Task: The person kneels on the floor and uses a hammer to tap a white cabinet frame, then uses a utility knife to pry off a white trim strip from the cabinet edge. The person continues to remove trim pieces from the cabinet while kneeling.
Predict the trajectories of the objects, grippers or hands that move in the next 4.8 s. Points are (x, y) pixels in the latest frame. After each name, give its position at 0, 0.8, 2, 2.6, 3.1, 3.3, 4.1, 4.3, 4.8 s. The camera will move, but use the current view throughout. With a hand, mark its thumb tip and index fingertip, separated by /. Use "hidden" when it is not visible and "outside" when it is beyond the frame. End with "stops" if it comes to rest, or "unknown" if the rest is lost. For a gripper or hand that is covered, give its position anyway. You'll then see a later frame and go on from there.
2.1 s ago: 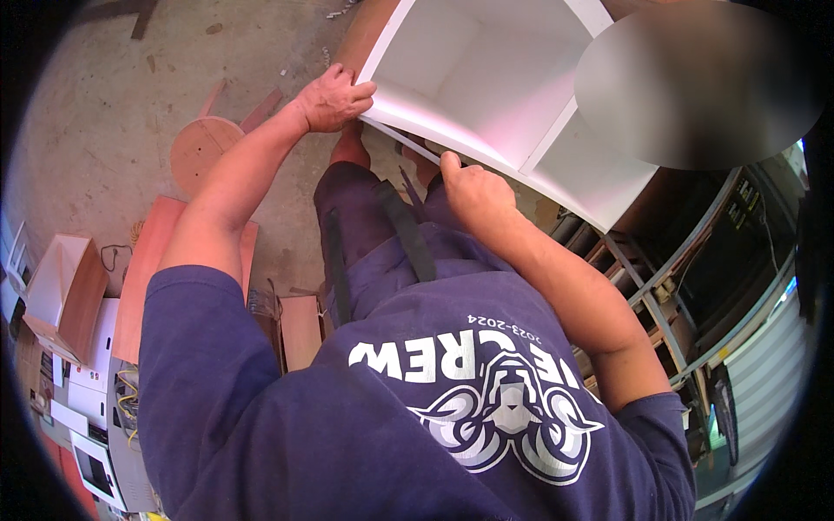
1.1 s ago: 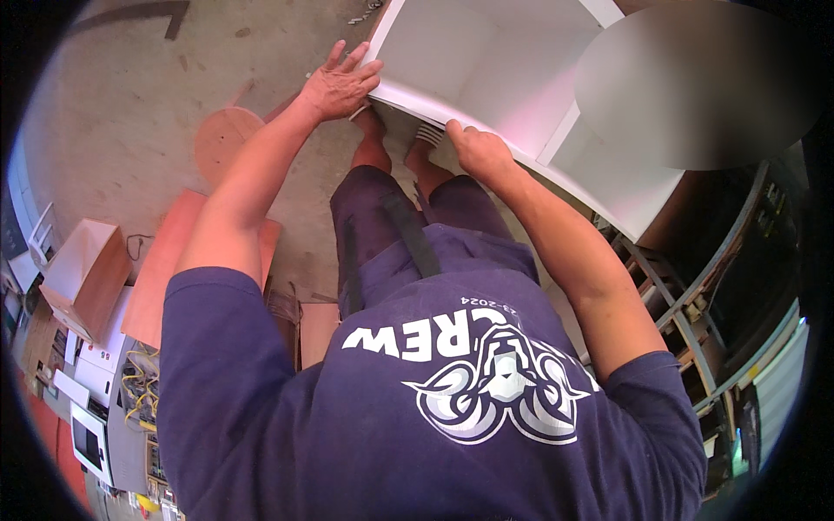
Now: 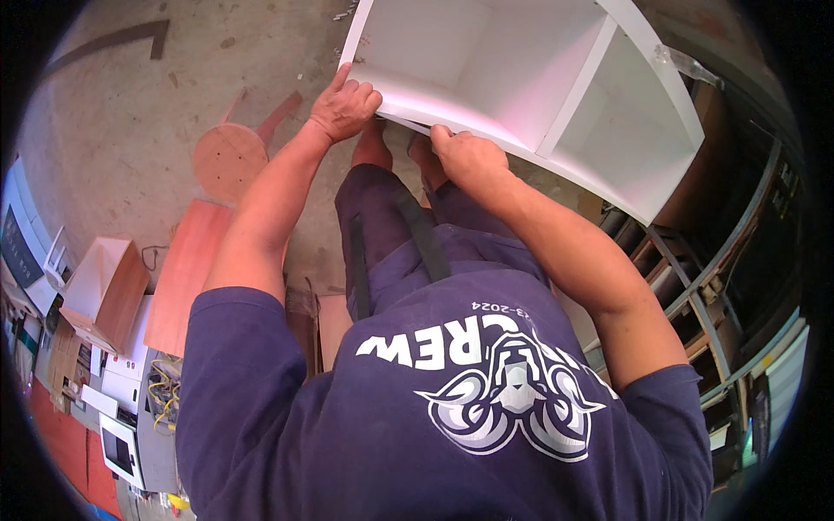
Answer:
long flat metal blade with dark handle: (407, 122) (429, 119) (436, 127) (471, 131) (463, 130) (466, 128) (500, 141) (496, 141) (492, 135)
left hand: (366, 100)/(366, 102) (391, 101)/(400, 85) (399, 107)/(404, 97) (428, 107)/(428, 104) (425, 108)/(425, 108) (427, 107)/(427, 102) (462, 119)/(463, 117) (463, 121)/(463, 119) (457, 118)/(460, 107)
right hand: (447, 152)/(450, 141) (468, 143)/(469, 135) (478, 152)/(479, 143) (513, 156)/(512, 150) (504, 150)/(503, 141) (509, 150)/(507, 143) (537, 165)/(536, 158) (535, 163)/(533, 156) (527, 156)/(526, 149)

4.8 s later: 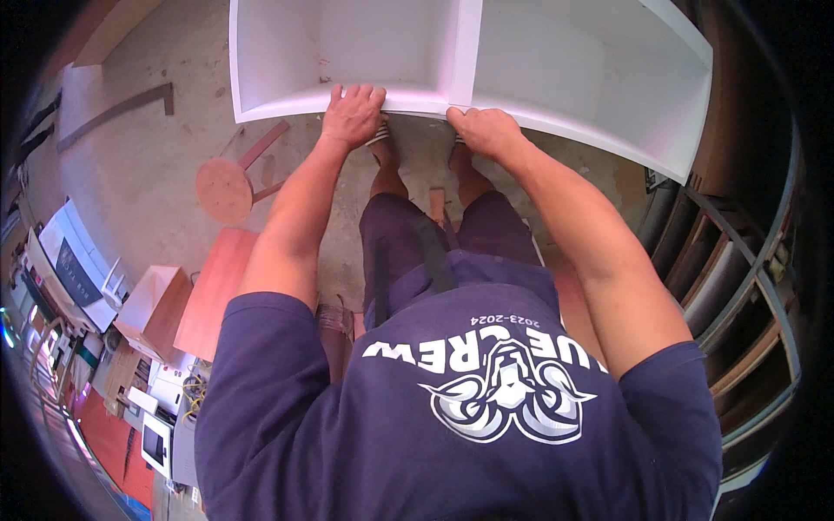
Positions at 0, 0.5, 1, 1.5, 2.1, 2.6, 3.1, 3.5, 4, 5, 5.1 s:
long flat metal blade with dark handle: (417, 115) (453, 119) (458, 124) (454, 120) (481, 123) (482, 127) (491, 125) (514, 130) (510, 133) (543, 137) (542, 137)
left hand: (379, 109)/(377, 98) (407, 111)/(410, 99) (411, 112)/(410, 109) (409, 110)/(408, 107) (437, 118)/(453, 88) (435, 113)/(467, 98) (459, 121)/(473, 95) (476, 114)/(475, 113) (474, 116)/(473, 117) (496, 123)/(496, 115) (496, 123)/(497, 116)
right hand: (468, 125)/(466, 119) (505, 135)/(505, 128) (511, 141)/(508, 133) (505, 133)/(503, 126) (531, 139)/(529, 132) (529, 140)/(526, 131) (536, 140)/(534, 134) (560, 146)/(558, 141) (555, 146)/(551, 139) (581, 154)/(581, 149) (580, 156)/(580, 149)

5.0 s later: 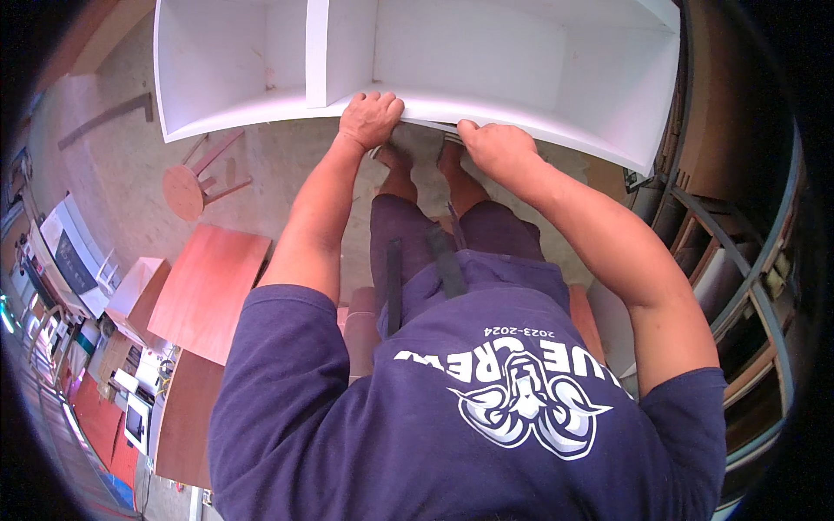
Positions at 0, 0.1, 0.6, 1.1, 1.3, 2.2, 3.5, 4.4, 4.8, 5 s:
long flat metal blade with dark handle: (429, 125) (430, 126) (434, 125) (471, 129) (474, 131) (493, 132) (504, 131) (542, 143) (538, 139) (549, 141)
left hand: (394, 116)/(391, 108) (394, 117)/(392, 110) (394, 115)/(393, 112) (435, 120)/(432, 110) (439, 123)/(435, 114) (455, 126)/(454, 112) (466, 122)/(462, 111) (497, 127)/(498, 122) (497, 125)/(498, 118) (511, 132)/(512, 118)
right hand: (479, 140)/(480, 134) (479, 142)/(480, 135) (484, 136)/(482, 128) (518, 144)/(519, 138) (521, 149)/(521, 142) (543, 151)/(540, 144) (548, 145)/(546, 138) (586, 161)/(583, 153) (581, 153)/(578, 146) (593, 157)/(591, 152)

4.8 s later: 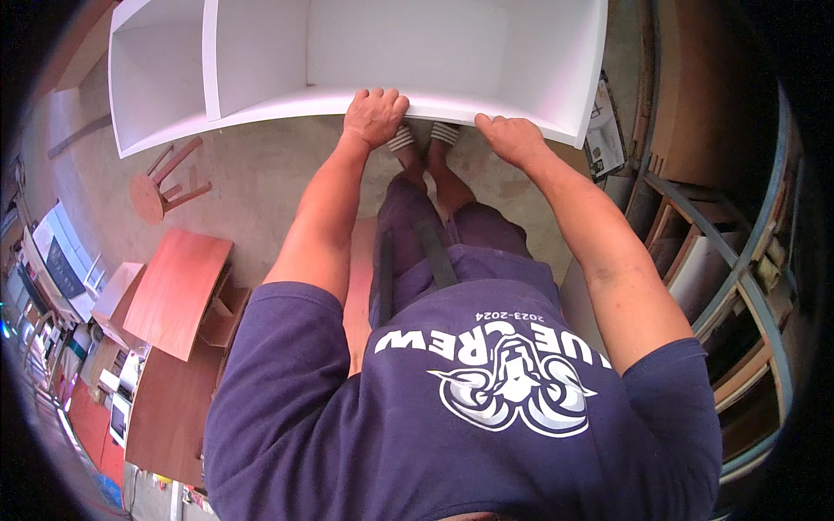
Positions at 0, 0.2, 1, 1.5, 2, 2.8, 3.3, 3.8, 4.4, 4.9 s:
long flat metal blade with dark handle: (442, 121) (450, 121) (484, 132) (477, 124) (522, 136) (512, 133) (548, 140) (543, 143) (532, 137) (566, 144)
left hand: (397, 113)/(396, 105) (412, 117)/(410, 103) (439, 120)/(438, 114) (436, 115)/(434, 106) (475, 122)/(476, 114) (475, 122)/(475, 115) (506, 129)/(505, 119) (503, 129)/(501, 123) (494, 126)/(493, 119) (516, 131)/(514, 116)
right hand: (494, 130)/(491, 123) (505, 132)/(503, 127) (532, 146)/(530, 138) (528, 136)/(525, 130) (565, 153)/(564, 146) (556, 146)/(553, 140) (589, 158)/(588, 150) (583, 159)/(580, 152) (572, 151)/(569, 143) (608, 160)/(606, 153)

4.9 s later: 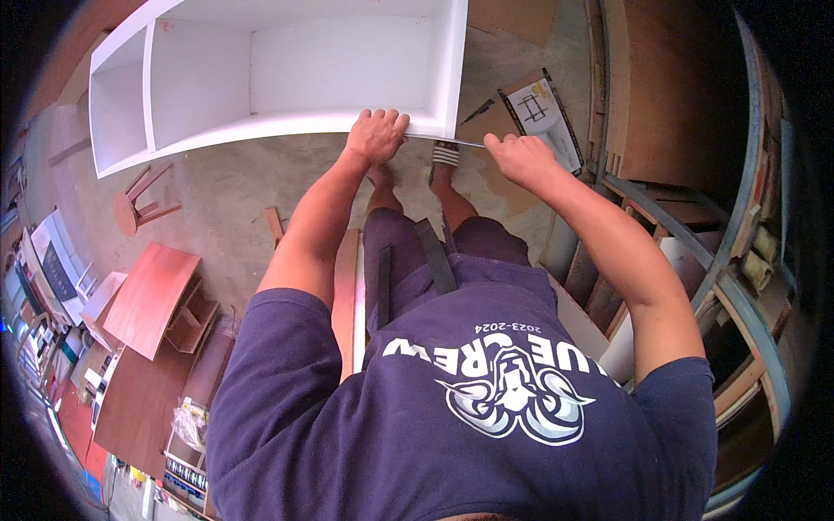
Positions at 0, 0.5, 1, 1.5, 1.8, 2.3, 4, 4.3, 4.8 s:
long flat metal blade with dark handle: (447, 141) (451, 144) (452, 148) (445, 144) (439, 141) (440, 143) (438, 145) (450, 141) (467, 142)
left hand: (400, 136)/(398, 122) (398, 135)/(397, 131) (397, 139)/(395, 135) (393, 136)/(393, 129) (389, 136)/(388, 130) (393, 138)/(390, 133) (408, 138)/(398, 131) (422, 114)/(409, 125) (428, 116)/(417, 131)

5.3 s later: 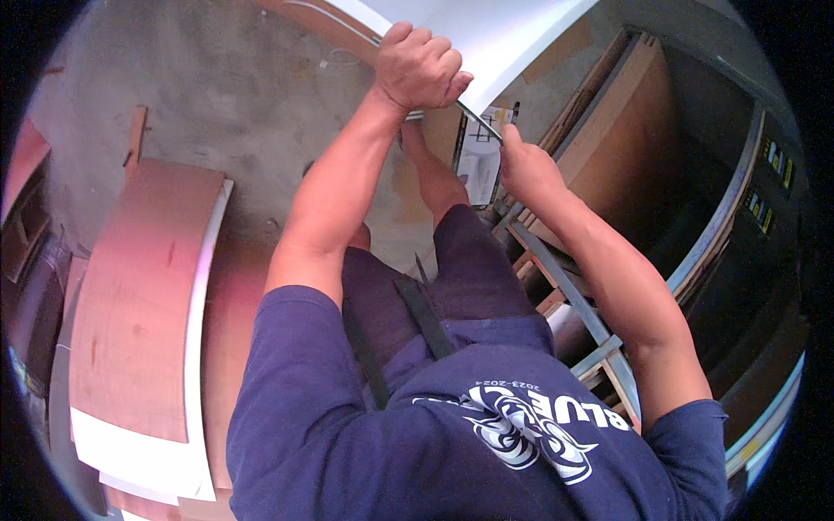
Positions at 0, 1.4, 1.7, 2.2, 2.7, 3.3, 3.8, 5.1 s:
long flat metal blade with dark handle: (478, 121) (557, 192) (569, 188) (621, 97) (224, 12) hidden hidden (199, 109)
thin white trim strip: (332, 18) (366, 84) (368, 71) (375, 63) stops
left hand: (475, 69)/(440, 69) (414, 88)/(411, 95) (413, 93)/(413, 96) (379, 128)/(364, 131) (153, 266)/(159, 267) (124, 226)/(134, 232) (57, 214)/(65, 221) unknown
right hand: (506, 152)/(510, 141) (592, 234)/(591, 226) (593, 233)/(593, 227) (616, 158)/(620, 158) (331, 60)/(348, 40) (96, 39)/(114, 14) unknown

